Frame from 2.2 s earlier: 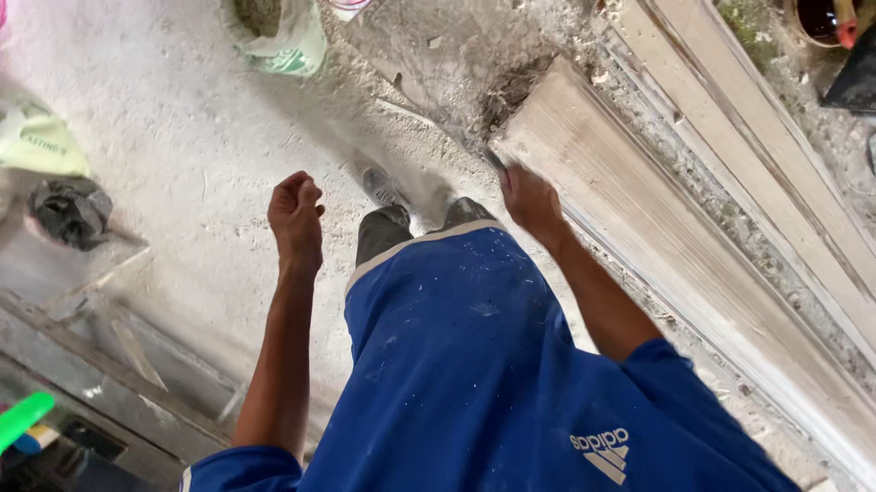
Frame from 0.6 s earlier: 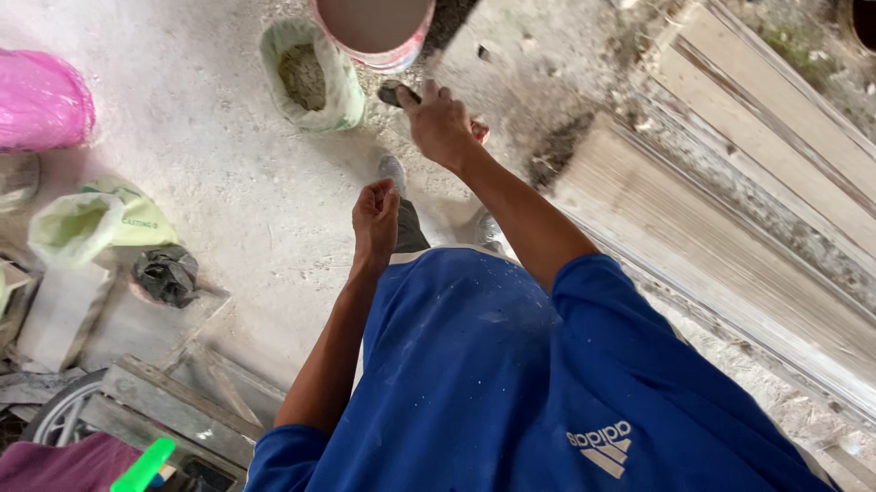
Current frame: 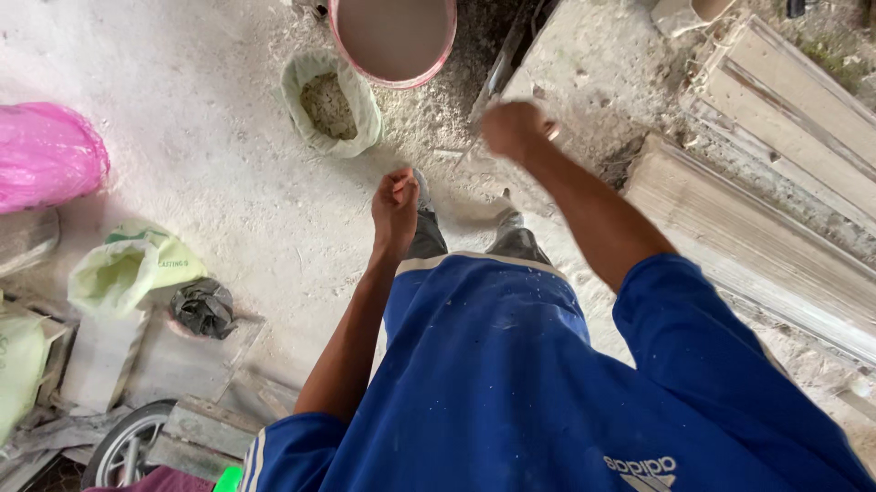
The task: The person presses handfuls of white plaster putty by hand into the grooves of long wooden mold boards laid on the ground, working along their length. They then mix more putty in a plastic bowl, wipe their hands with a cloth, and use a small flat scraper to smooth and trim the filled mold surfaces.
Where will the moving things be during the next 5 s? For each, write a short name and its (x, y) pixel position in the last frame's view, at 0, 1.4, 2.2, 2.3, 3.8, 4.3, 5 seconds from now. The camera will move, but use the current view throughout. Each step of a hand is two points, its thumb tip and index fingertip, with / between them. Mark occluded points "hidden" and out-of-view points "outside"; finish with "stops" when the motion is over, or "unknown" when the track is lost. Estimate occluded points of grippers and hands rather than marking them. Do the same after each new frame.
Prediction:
small flat scraper with red handle: (520, 126) (608, 290) (659, 305) (695, 327) (594, 298) (647, 343) (673, 316)
left hand: (412, 178)/(410, 170) (484, 202)/(481, 192) (557, 239)/(552, 227) (561, 240)/(555, 229) (548, 218)/(544, 205) (580, 249)/(575, 235) (593, 229)/(589, 216)
right hand: (505, 130)/(512, 138) (644, 284)/(631, 277) (704, 305)/(685, 296) (734, 327)/(720, 316) (591, 302)/(608, 279) (678, 346)/(677, 336) (716, 322)/(708, 310)

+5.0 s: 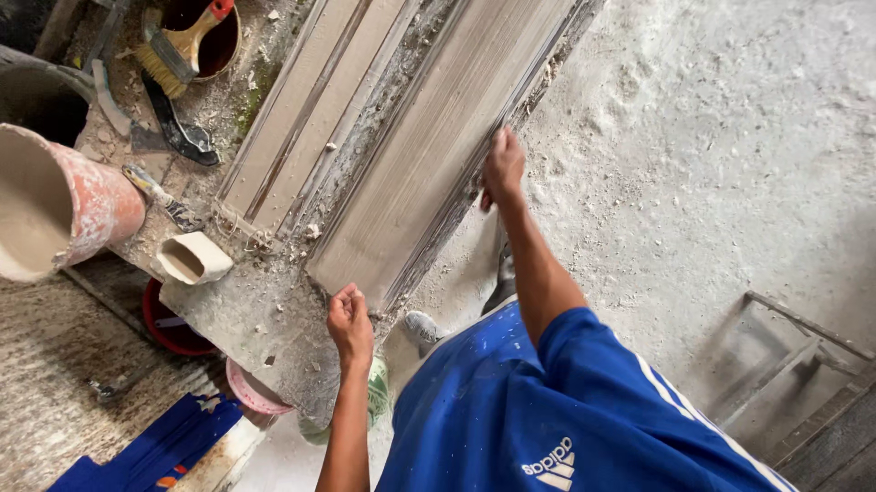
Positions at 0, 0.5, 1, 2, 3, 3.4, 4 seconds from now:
small flat scraper with red handle: (494, 167) (509, 143) (537, 97) outside (544, 163) (587, 80) (563, 105)
left hand: (359, 289)/(356, 282) (424, 204)/(415, 198) (428, 192)/(414, 182) (454, 203)/(397, 162) (449, 213)/(400, 188) (447, 210)/(398, 190) (425, 235)/(384, 219)
right hand: (501, 122)/(496, 119) (519, 90)/(520, 85) (548, 39)/(540, 45) outside (543, 160)/(540, 160) (581, 84)/(576, 81) (565, 96)/(564, 106)

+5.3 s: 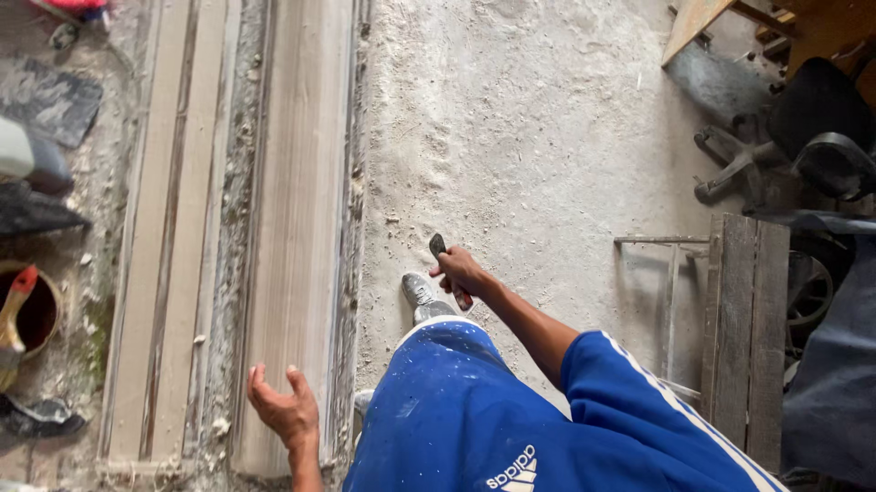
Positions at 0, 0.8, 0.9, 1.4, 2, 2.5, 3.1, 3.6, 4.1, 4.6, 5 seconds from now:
small flat scraper with red handle: (448, 268) (387, 329) (361, 344) (266, 375) (233, 306) (232, 300) (247, 305) (216, 313) (228, 383) (207, 413) (202, 417)
left hand: (290, 371)/(258, 369) (256, 451)/(223, 461) (254, 461)/(224, 471) (237, 472)/(215, 480) (121, 473)/outside outside (65, 484)/outside (165, 442)/(153, 446) (173, 422)/(189, 432) (150, 389)/(167, 401) (166, 384)/(178, 392)
right hand: (438, 260)/(436, 261) (370, 324)/(367, 315) (340, 342)/(340, 334) (267, 382)/(243, 371) (238, 316)/(220, 306) (236, 311)/(222, 300) (255, 311)/(233, 309) (217, 331)/(213, 338) (237, 387)/(215, 393) (208, 430)/(198, 411) (192, 434)/(173, 415)

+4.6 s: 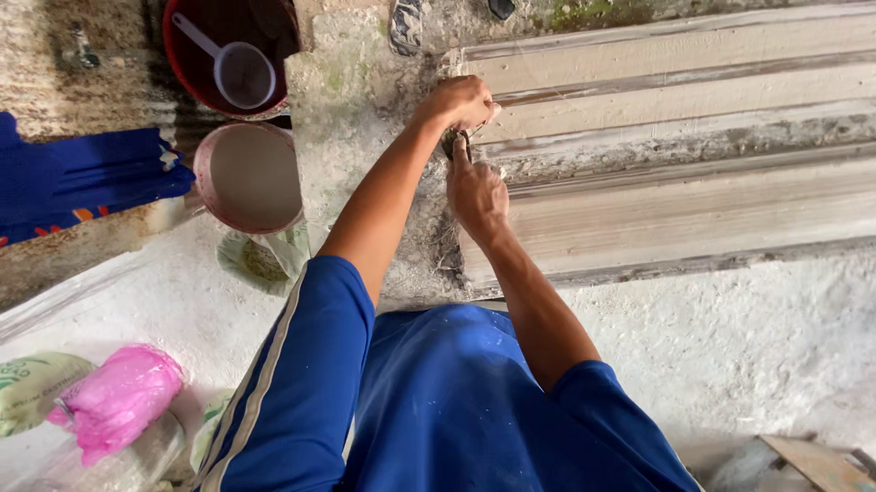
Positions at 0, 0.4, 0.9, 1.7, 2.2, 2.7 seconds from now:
small flat scraper with red handle: (464, 161) (466, 164) (470, 148) (470, 149) (451, 146) (449, 120)
left hand: (502, 108)/(484, 126) (507, 124)/(491, 131) (493, 124)/(480, 116) (455, 82)/(441, 49) (479, 81)/(459, 92) (507, 78)/(473, 86)
right hand: (450, 170)/(461, 146) (449, 159)/(462, 127) (449, 151)/(458, 131) (453, 152)/(461, 127) (438, 157)/(447, 127) (433, 127)/(449, 87)

